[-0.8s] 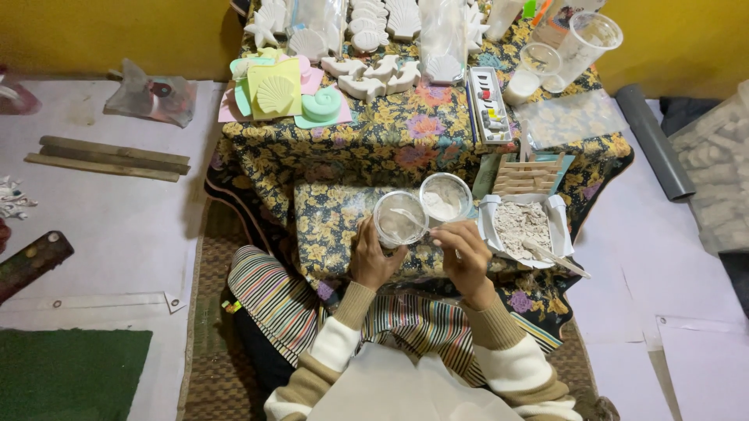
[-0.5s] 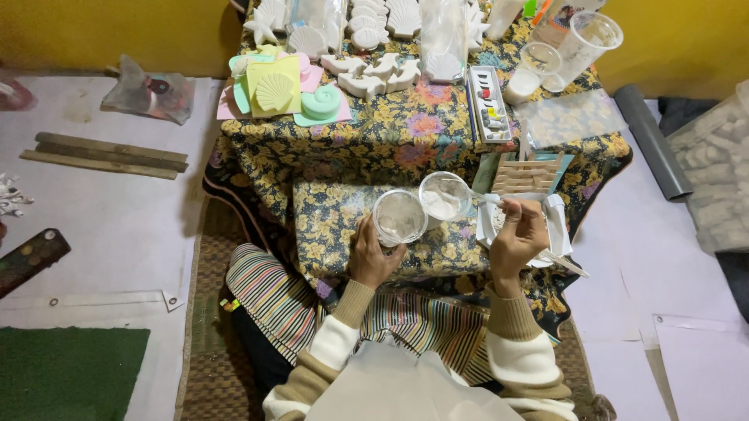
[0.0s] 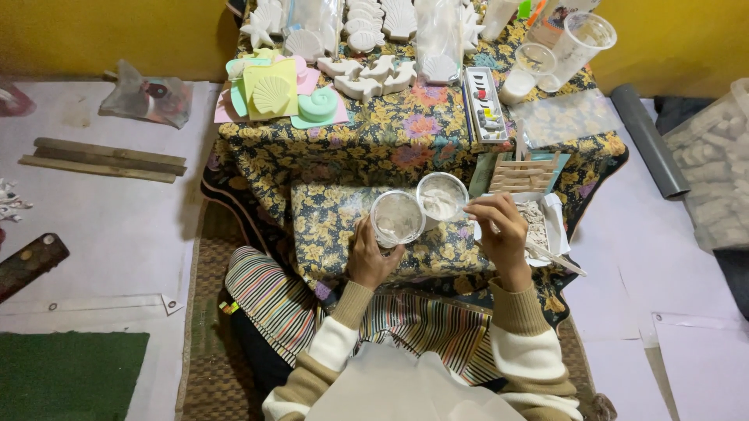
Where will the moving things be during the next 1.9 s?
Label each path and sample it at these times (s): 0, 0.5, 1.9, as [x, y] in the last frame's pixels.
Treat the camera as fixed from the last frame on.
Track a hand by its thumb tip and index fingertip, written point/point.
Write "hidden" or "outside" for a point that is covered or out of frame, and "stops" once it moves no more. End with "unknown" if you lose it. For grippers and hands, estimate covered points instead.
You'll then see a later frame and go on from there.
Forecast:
clear plastic spoon: [452, 203] [471, 199] [473, 213]
right hand: [473, 205]/[462, 212] [507, 202]/[495, 203] [531, 199]/[518, 206]

